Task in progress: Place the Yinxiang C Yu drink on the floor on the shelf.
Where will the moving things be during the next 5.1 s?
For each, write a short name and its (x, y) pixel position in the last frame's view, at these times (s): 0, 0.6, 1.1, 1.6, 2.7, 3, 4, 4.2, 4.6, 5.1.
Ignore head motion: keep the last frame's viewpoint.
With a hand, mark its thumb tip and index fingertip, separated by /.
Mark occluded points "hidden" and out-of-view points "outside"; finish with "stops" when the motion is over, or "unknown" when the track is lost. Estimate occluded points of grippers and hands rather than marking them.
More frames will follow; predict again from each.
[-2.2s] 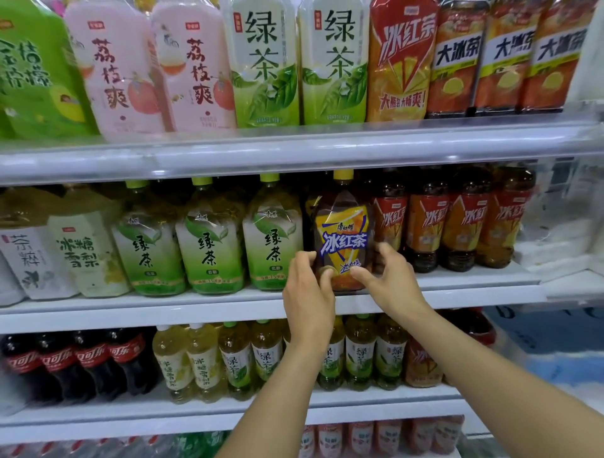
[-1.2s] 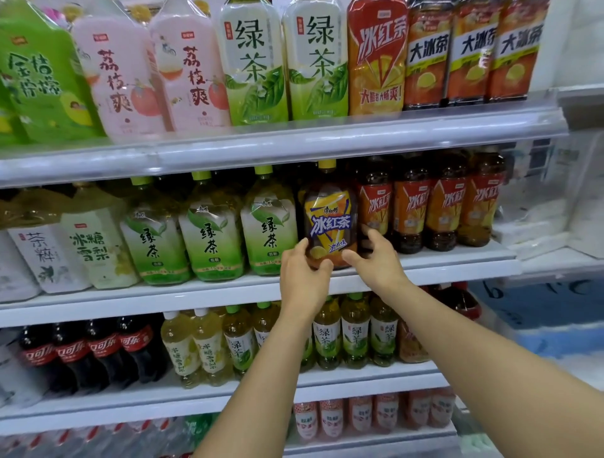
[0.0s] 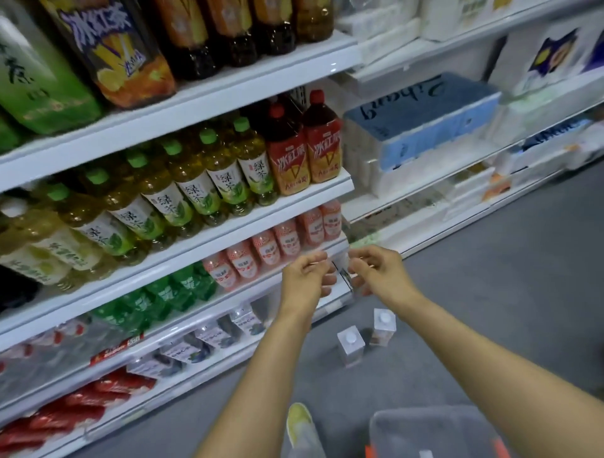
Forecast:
pink peach Yinxiang C Yu carton: (351, 348) (351, 348) (351, 348) (349, 352) (343, 346) (342, 347) (292, 335) (283, 326) (278, 318) (277, 306)
left hand: (325, 264)/(328, 256) (334, 325)/(338, 318) (342, 349)/(343, 348) (344, 363)/(341, 348) (340, 333)/(343, 324) (339, 333)/(342, 329) (284, 323)/(288, 318) (275, 317)/(277, 309) (269, 307)/(271, 306) (279, 322)/(276, 311)
right hand: (354, 262)/(348, 258) (353, 326)/(351, 319) (363, 355)/(359, 351) (364, 349)/(362, 346) (352, 331)/(354, 326) (353, 331)/(352, 335) (293, 321)/(293, 319) (285, 315)/(282, 309) (282, 306)/(277, 304) (285, 318)/(282, 307)

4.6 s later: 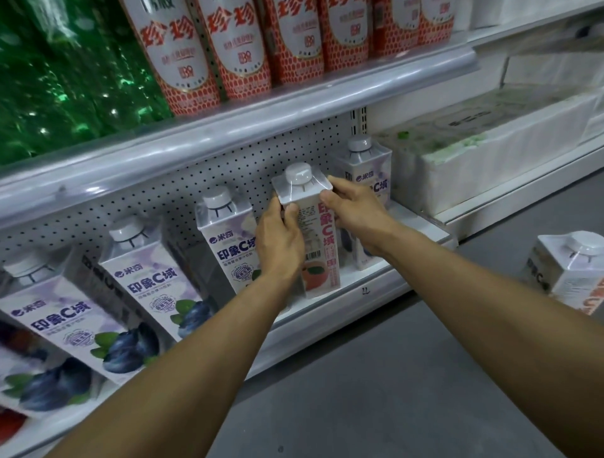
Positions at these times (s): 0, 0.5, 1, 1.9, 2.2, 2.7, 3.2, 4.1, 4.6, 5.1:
pink peach Yinxiang C Yu carton: (312, 234) (308, 230) (310, 226) (309, 217) (310, 223) (311, 226) stops
orange mango Yinxiang C Yu carton: (566, 280) (566, 280) (566, 280) (566, 280) (566, 280) (566, 280) (566, 280) (566, 280) (556, 295) (514, 293)
left hand: (291, 200)/(296, 206) (313, 270)/(303, 252) (320, 277)/(308, 261) (323, 269)/(314, 258) (322, 247)/(292, 237) (315, 271)/(302, 254) (313, 276)/(302, 261) (468, 273)/(464, 260) (562, 291)/(544, 248) (504, 251)/(492, 245)
right hand: (322, 191)/(311, 185) (327, 251)/(318, 230) (332, 266)/(321, 236) (297, 243)/(333, 219) (312, 241)/(328, 208) (337, 240)/(325, 230) (340, 263)/(321, 243) (527, 209)/(509, 202) outside/(595, 247) (564, 257)/(564, 258)

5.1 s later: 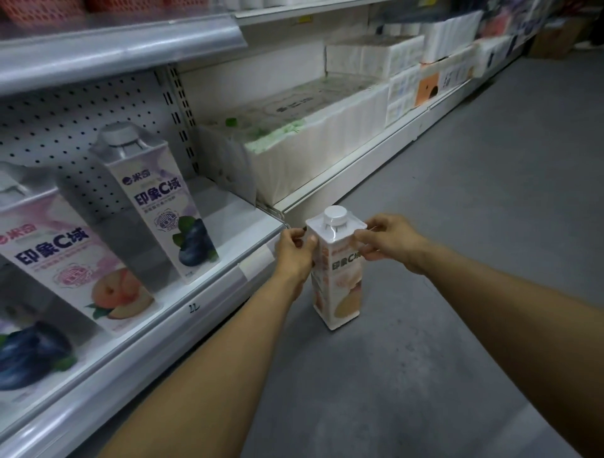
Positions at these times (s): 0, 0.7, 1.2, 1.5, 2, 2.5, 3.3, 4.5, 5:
orange mango Yinxiang C Yu carton: (337, 270) (304, 268) (296, 262) (297, 263) (286, 247) (250, 242) (260, 199) (237, 167) (237, 169)
left hand: (314, 236)/(307, 231) (296, 229)/(286, 230) (269, 239)/(274, 234) (278, 233)/(289, 226) (293, 252)/(260, 202) (260, 233)/(235, 204) (249, 179)/(226, 170) (238, 161)/(205, 145) (240, 174)/(203, 150)
right hand: (355, 233)/(358, 234) (328, 240)/(312, 247) (294, 251)/(283, 233) (284, 255)/(310, 227) (250, 217)/(298, 186) (272, 171)/(259, 179) (253, 132)/(245, 138) (248, 127)/(240, 124) (250, 176)/(246, 177)

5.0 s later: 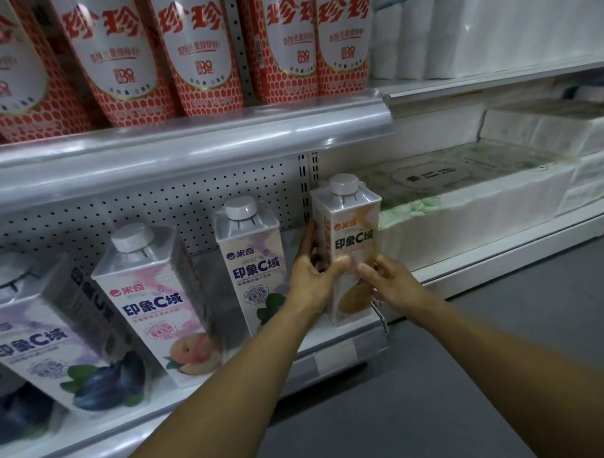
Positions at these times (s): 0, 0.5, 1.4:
left hand: (348, 260)/(317, 223) (353, 304)/(333, 272) (347, 307)/(319, 277)
right hand: (358, 263)/(354, 261) (348, 279)/(346, 272) (339, 283)/(338, 274)

